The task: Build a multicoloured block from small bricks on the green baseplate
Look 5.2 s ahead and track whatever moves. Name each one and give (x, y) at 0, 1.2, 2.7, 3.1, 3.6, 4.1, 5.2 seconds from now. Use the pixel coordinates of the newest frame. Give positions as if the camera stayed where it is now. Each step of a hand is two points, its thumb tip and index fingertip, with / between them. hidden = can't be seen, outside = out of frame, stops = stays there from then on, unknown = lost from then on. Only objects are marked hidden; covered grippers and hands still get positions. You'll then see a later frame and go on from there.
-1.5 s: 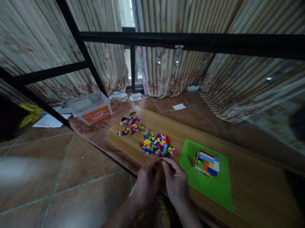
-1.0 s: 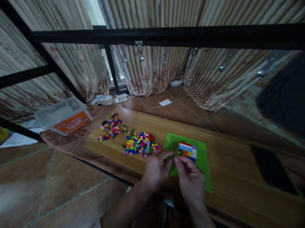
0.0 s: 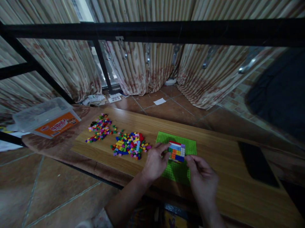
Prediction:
long light blue brick: (138, 146) (138, 146) (138, 146) (137, 145) (134, 145) (180, 159) (179, 156)
left hand: (169, 154)/(173, 146) (170, 148)/(169, 149) (107, 143)/(108, 141) (107, 143)/(108, 141) (106, 143)/(107, 141) (132, 154)/(134, 149) (169, 151)/(166, 145)
right hand: (188, 158)/(187, 158) (183, 149)/(184, 147) (134, 154)/(138, 146) (136, 150)/(135, 143) (136, 150)/(134, 143) (187, 166)/(185, 162) (188, 155)/(186, 152)

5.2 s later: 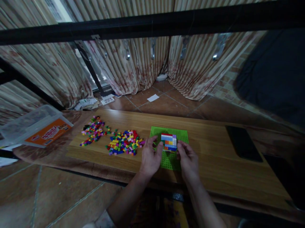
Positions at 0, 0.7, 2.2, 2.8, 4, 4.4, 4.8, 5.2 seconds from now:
left hand: (161, 143)/(158, 138) (166, 143)/(161, 138) (114, 163)/(118, 160) (113, 157)/(113, 150) (114, 153)/(116, 153) (111, 151)/(114, 150) (116, 152)/(118, 150) (118, 155)/(120, 152)
right hand: (179, 144)/(178, 142) (175, 144)/(176, 142) (130, 161)/(129, 157) (133, 159)/(130, 158) (125, 160)/(119, 154) (125, 158)/(120, 153) (128, 157)/(124, 151) (128, 156)/(124, 152)

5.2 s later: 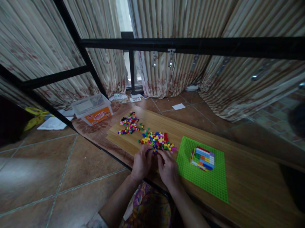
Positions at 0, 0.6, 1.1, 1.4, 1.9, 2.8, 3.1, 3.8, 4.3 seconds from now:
dark blue brick: hidden hidden (150, 152) (152, 155) (178, 171) (210, 165) stops
left hand: (151, 151)/(153, 149) (147, 154)/(149, 151) (146, 152)/(148, 147) (145, 153)/(146, 149) (177, 171)/(178, 170) (207, 176)/(209, 164) (208, 177)/(210, 165) (208, 178)/(210, 164) (206, 180)/(207, 165)
right hand: (159, 156)/(156, 150) (159, 156)/(155, 151) (154, 157)/(152, 153) (155, 157)/(153, 157) (181, 175)/(179, 170) (216, 170)/(212, 166) (214, 170)/(213, 164) (214, 166)/(213, 162) (213, 164)/(212, 161)

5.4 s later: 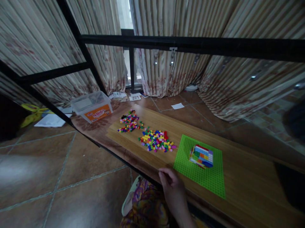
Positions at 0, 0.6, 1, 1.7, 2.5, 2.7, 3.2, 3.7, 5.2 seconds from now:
dark blue brick: hidden (150, 150) (152, 150) (156, 154) (201, 158) (201, 158) (202, 159) (202, 160) (203, 162)
right hand: (162, 173)/(158, 172) (150, 151)/(148, 148) (152, 151)/(151, 150) (161, 154)/(155, 153) (206, 164)/(203, 158) (207, 163)/(204, 158) (208, 163)/(205, 159) (210, 161)/(214, 155) (212, 160)/(208, 157)

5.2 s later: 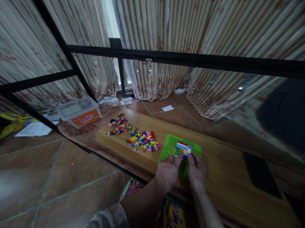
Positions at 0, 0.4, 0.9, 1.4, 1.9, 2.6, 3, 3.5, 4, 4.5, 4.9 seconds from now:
small yellow brick: hidden hidden hidden hidden (153, 144) (171, 153) (176, 153) stops
left hand: (175, 168)/(182, 153) (176, 169)/(181, 153) (141, 163)/(144, 153) (141, 161)/(145, 153) (142, 161)/(145, 153) (170, 157)/(173, 153) (174, 156)/(177, 154) (177, 154)/(180, 151) (174, 155)/(180, 149) (175, 155)/(177, 146) (155, 151)/(157, 147)
right hand: (190, 154)/(189, 152) (191, 155)/(192, 154) (160, 154)/(157, 147) (155, 142)/(152, 141) (156, 144)/(153, 143) (172, 155)/(173, 154) (178, 159)/(178, 157) (192, 162)/(191, 161) (181, 149)/(190, 143) (180, 150)/(188, 144) (192, 158)/(196, 153)

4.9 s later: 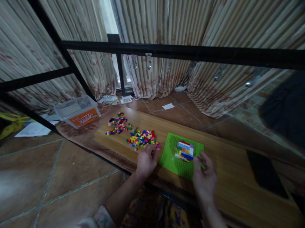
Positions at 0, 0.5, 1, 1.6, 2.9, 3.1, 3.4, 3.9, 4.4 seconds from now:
small yellow brick: hidden hidden (169, 151) (176, 155) hidden hidden (179, 152) (179, 152) hidden
left hand: (157, 151)/(159, 147) (159, 145)/(156, 145) (169, 149)/(169, 154) (178, 153)/(175, 158) (178, 160)/(182, 152) (179, 160)/(182, 152) (167, 162)/(170, 150) (161, 148)/(165, 145) (158, 148)/(161, 144)
right hand: (196, 158)/(199, 153) (198, 170)/(201, 164) (188, 167)/(187, 160) (177, 158)/(176, 154) (181, 159)/(178, 151) (181, 159)/(177, 150) (195, 162)/(196, 150) (197, 151)/(195, 144) (179, 144)/(178, 140)

